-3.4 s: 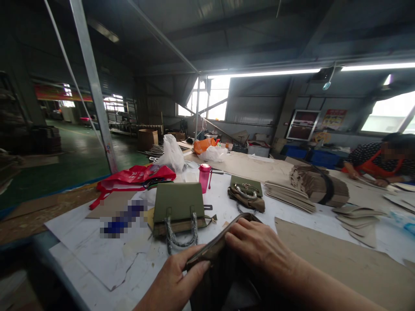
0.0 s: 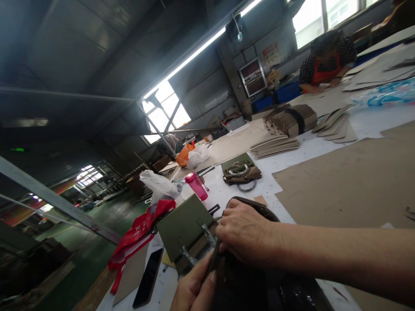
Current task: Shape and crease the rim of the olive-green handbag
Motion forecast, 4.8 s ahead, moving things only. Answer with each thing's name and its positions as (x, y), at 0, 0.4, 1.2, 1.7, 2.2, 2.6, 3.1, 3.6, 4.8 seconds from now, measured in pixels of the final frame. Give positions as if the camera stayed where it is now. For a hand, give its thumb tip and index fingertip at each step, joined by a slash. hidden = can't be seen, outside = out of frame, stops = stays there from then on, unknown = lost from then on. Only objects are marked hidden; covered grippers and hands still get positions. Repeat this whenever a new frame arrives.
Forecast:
unfinished dark olive-green handbag body: (250, 276) (255, 276) (258, 276) (260, 276) (266, 258) (268, 252) (272, 249) stops
right hand: (226, 249)/(228, 242) (226, 245)/(232, 240) (226, 245)/(234, 238) (228, 243)/(236, 237) (243, 228)/(248, 225) (246, 215)/(252, 213) (247, 214)/(251, 211) (246, 213)/(250, 211) (242, 210)/(245, 209)

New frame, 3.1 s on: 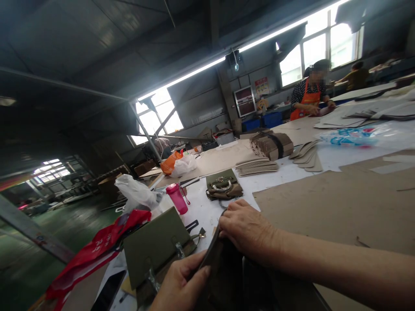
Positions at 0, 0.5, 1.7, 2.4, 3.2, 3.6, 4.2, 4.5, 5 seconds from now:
unfinished dark olive-green handbag body: (240, 276) (239, 275) (239, 274) (217, 281) (214, 266) (213, 268) (208, 271) (206, 270) (213, 269)
left hand: (218, 267)/(226, 253) (216, 267)/(224, 254) (210, 267)/(219, 260) (170, 294)/(191, 257) (179, 248)/(186, 230) (187, 239)/(192, 239) (188, 240)/(194, 237) (189, 240)/(195, 237) (188, 241)/(195, 241)
right hand: (221, 236)/(226, 233) (220, 235)/(225, 232) (217, 232)/(220, 230) (209, 229)/(213, 231) (216, 222)/(218, 223) (219, 227)/(216, 224) (216, 244)/(222, 250) (214, 255)/(222, 261) (222, 228)/(228, 235)

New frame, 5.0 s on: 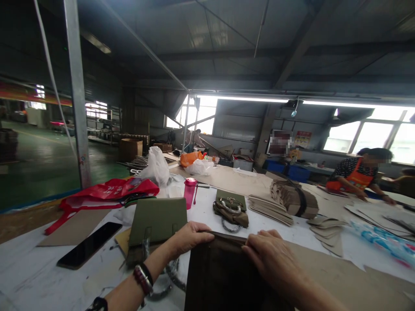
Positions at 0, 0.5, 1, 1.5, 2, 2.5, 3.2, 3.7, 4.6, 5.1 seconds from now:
unfinished dark olive-green handbag body: (228, 276) (230, 277) (233, 278) (233, 279) (230, 274) (229, 273) (231, 273) (232, 271) (234, 279) (233, 285)
left hand: (215, 238)/(216, 241) (214, 240)/(214, 245) (214, 242)/(215, 248) (214, 245)/(214, 249) (207, 242)/(215, 236) (205, 241)/(212, 233) (210, 238)/(213, 237) (208, 237)/(215, 232) (213, 236)/(216, 240) (212, 237)/(214, 230)
right hand: (248, 246)/(251, 256) (248, 242)/(250, 247) (249, 242)/(244, 235) (245, 241)/(242, 244) (242, 236)/(240, 242) (241, 235)/(238, 241) (241, 234)/(241, 241) (242, 234)/(243, 242) (243, 236)/(243, 243) (243, 237)/(244, 245)

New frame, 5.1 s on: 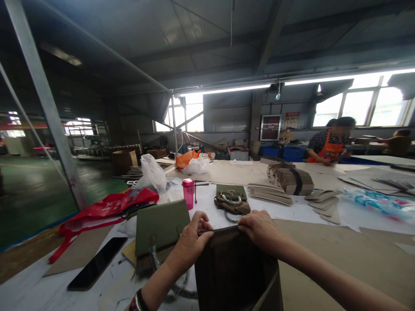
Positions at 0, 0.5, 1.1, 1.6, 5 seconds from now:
unfinished dark olive-green handbag body: (237, 271) (240, 274) (240, 273) (247, 277) hidden
left hand: (211, 232)/(212, 225) (218, 237)/(221, 232) (223, 242)/(225, 244) (238, 246)/(237, 254) unknown
right hand: (241, 226)/(243, 233) (242, 227)/(242, 232) (242, 229)/(244, 236) (248, 235)/(250, 241) unknown

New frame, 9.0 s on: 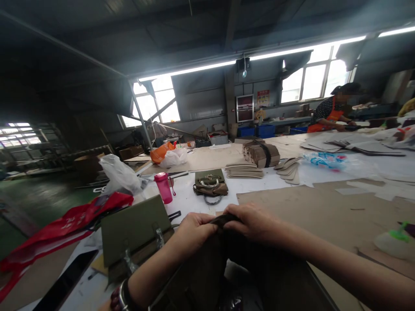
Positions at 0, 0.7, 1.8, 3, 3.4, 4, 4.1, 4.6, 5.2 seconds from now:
unfinished dark olive-green handbag body: (239, 266) (238, 255) (237, 247) hidden (244, 252) (240, 268) (237, 268) (255, 250) (248, 252)
left hand: (221, 230)/(229, 229) (221, 226)/(237, 221) (222, 221)/(231, 229) unknown
right hand: (228, 226)/(226, 221) (230, 218)/(231, 220) (229, 217)/(228, 220) unknown

